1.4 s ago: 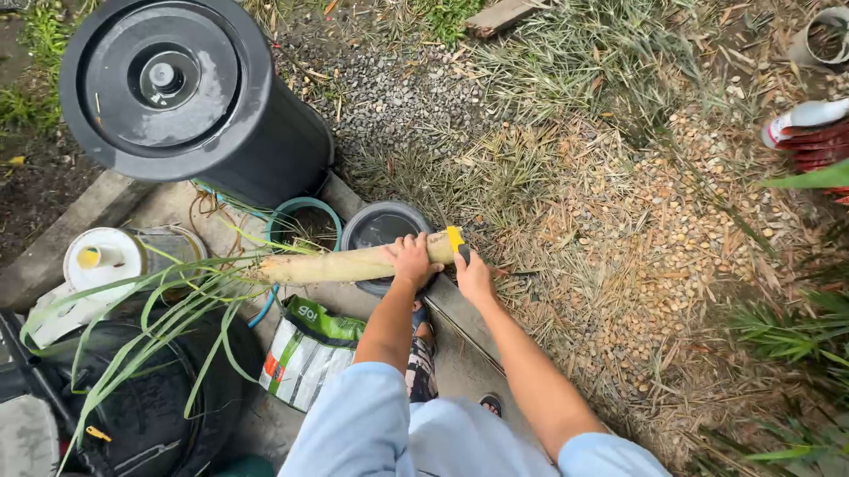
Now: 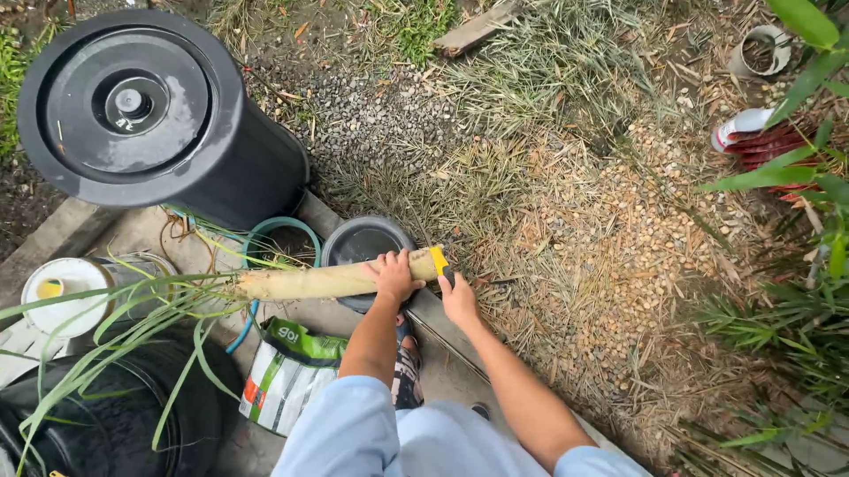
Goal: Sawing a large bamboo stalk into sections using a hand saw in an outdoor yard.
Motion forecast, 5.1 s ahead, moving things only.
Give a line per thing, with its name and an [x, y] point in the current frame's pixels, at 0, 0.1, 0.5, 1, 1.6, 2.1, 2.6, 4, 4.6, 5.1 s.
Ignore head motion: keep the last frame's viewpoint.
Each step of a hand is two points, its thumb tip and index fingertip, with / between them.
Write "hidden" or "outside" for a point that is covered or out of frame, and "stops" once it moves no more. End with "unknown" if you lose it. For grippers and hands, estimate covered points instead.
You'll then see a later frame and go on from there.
hand saw with yellow and black handle: [439, 260] [439, 262] [463, 310] [442, 266] [457, 286] [472, 322] [510, 333] [519, 362] [465, 317] [471, 331]
thick pale bamboo stalk with green leaves: [336, 281] [337, 282] [338, 282] [339, 285] [340, 280] [338, 281] [340, 277] [327, 303] [337, 281] [337, 278]
left hand: [425, 286]/[405, 248] [425, 289]/[405, 252] [427, 286]/[405, 250] [427, 290]/[406, 251] [429, 283]/[407, 249] [424, 284]/[403, 249] [422, 286]/[402, 250] [381, 306]/[370, 278] [408, 289]/[390, 253] [408, 287]/[392, 248]
right hand: [441, 278]/[449, 282] [439, 278]/[448, 281] [471, 341]/[477, 336] [446, 282]/[454, 284] [464, 314]/[471, 313] [485, 359]/[491, 355] [526, 384]/[523, 379] [556, 409]/[538, 407] [477, 351]/[475, 354] [484, 375]/[484, 380]

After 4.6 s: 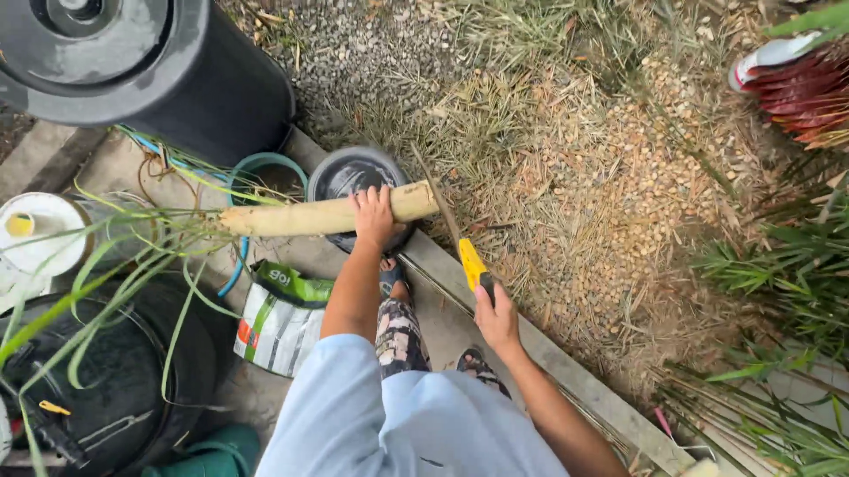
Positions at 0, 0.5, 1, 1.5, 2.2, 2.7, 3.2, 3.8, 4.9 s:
hand saw with yellow and black handle: [467, 250] [472, 265] [468, 233] [463, 241] [440, 199] [455, 251] [444, 211] [434, 204] [473, 260]
left hand: [405, 226]/[386, 186] [404, 223]/[387, 181] [408, 217]/[392, 176] [408, 222]/[393, 181] [419, 217]/[398, 181] [415, 211]/[394, 178] [415, 213]/[397, 177] [415, 218]/[397, 182] [419, 207]/[397, 175]
right hand: [478, 286]/[476, 290] [486, 309]/[485, 315] [480, 267]/[483, 276] [477, 273]/[477, 278] [444, 221]/[452, 215] [466, 290]/[471, 288] [456, 232]/[461, 232] [436, 228]/[446, 228] [488, 305]/[493, 301]

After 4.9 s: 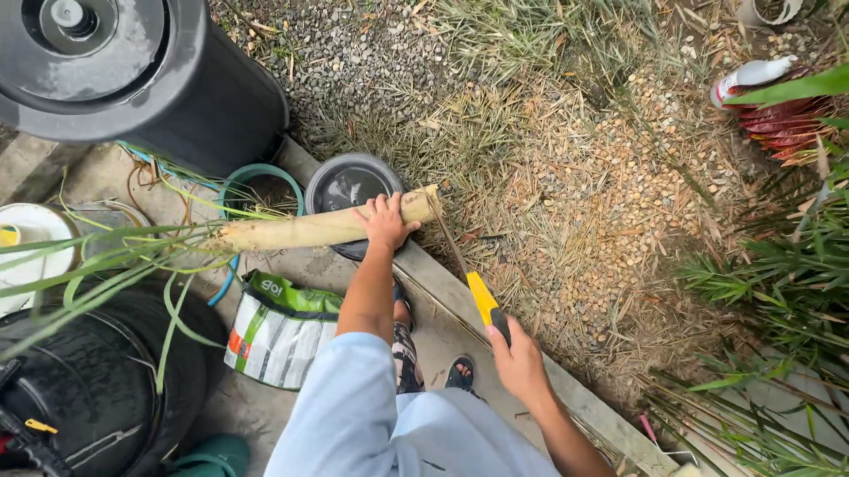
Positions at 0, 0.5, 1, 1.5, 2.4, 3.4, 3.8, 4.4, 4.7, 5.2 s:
hand saw with yellow and black handle: [476, 284] [457, 232] [442, 241] [446, 247] [445, 215] [432, 234] [431, 225] [462, 285] [478, 279] [458, 256]
left hand: [420, 225]/[398, 194] [421, 223]/[399, 193] [413, 233]/[394, 199] [414, 232]/[392, 199] [411, 229]/[390, 195] [404, 237]/[397, 194] [406, 232]/[395, 189] stops
right hand: [491, 330]/[496, 324] [471, 257]/[476, 262] [450, 269]/[456, 267] [455, 281]/[460, 280] [453, 239]/[457, 244] [439, 256]/[447, 254] [440, 252]/[447, 251] [473, 326]/[477, 311] [499, 321]/[502, 313] [471, 297]/[478, 289]

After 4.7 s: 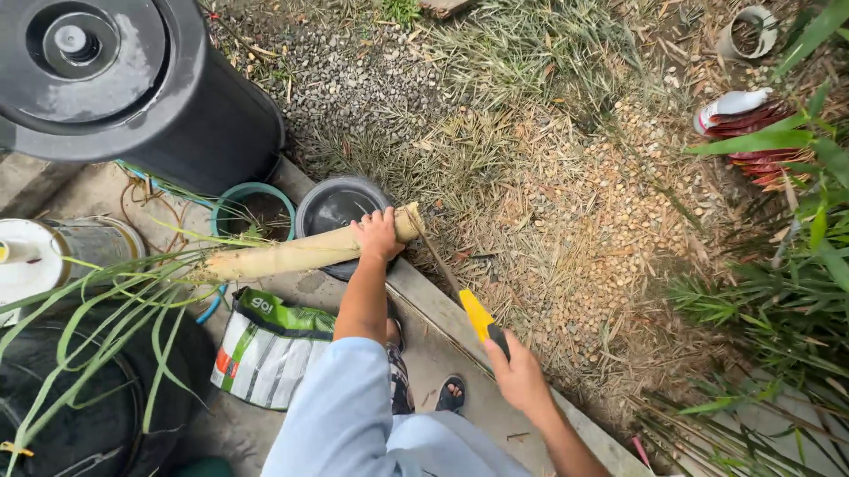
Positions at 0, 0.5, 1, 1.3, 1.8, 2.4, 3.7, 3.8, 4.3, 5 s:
hand saw with yellow and black handle: [468, 299] [449, 275] [485, 336] [459, 292] [417, 222] [453, 288] [458, 308] [466, 309] [463, 295] [459, 294]
thick pale bamboo stalk with green leaves: [314, 250] [317, 248] [316, 250] [317, 252] [314, 254] [317, 250] [313, 240] [318, 245] [323, 234] [324, 233]
left hand: [403, 247]/[388, 207] [404, 248]/[392, 207] [405, 248]/[394, 210] [405, 250]/[393, 209] [402, 252]/[392, 212] [405, 247]/[396, 207] [402, 247]/[393, 205] [401, 250]/[393, 208] [395, 229]/[392, 204] [391, 219]/[391, 202]
right hand: [489, 341]/[492, 333] [462, 317]/[468, 309] [508, 388]/[510, 376] [479, 330]/[482, 324] [420, 241]/[428, 239] [467, 326]/[468, 321] [474, 354]/[477, 346] [483, 361]/[487, 352] [475, 339]/[476, 340] [470, 340]/[472, 344]

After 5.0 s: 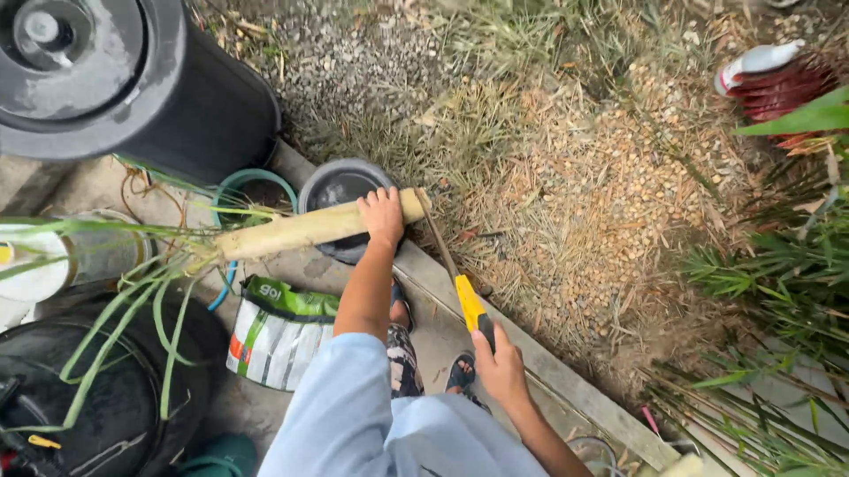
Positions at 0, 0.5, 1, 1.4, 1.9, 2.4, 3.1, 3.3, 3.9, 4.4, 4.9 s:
hand saw with yellow and black handle: [464, 288] [454, 297] [456, 297] [445, 270] [437, 245] [430, 230] [432, 235] [450, 284] [454, 285] [438, 244] [424, 219]
left hand: [392, 207]/[391, 189] [397, 235]/[387, 199] [398, 233]/[390, 197] [398, 230]/[391, 198] [400, 231]/[390, 198] [403, 233]/[390, 196] [402, 234]/[390, 199] [401, 231]/[391, 197] stops
right hand: [476, 336]/[479, 338] [465, 347]/[467, 339] [468, 345]/[470, 342] [454, 312]/[459, 312] [446, 281]/[450, 284] [438, 266]/[443, 264] [439, 273]/[445, 268] [462, 328]/[466, 317] [464, 324]/[468, 312] [447, 283]/[451, 276] [430, 246]/[436, 240]

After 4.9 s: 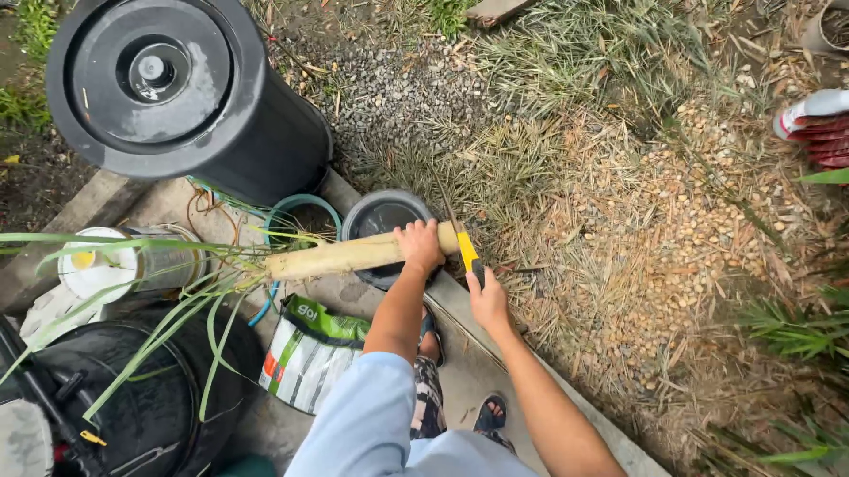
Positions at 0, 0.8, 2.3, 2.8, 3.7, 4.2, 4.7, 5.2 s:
hand saw with yellow and black handle: [466, 245] [473, 256] [492, 302] [485, 296] [483, 270] [474, 264] [477, 260] [461, 230]
right hand: [469, 272]/[476, 267] [477, 287]/[483, 284] [502, 346]/[505, 340] [496, 340]/[501, 330] [494, 309]/[496, 305] [478, 304]/[483, 303] [484, 297]/[489, 298] [460, 259]/[468, 263]

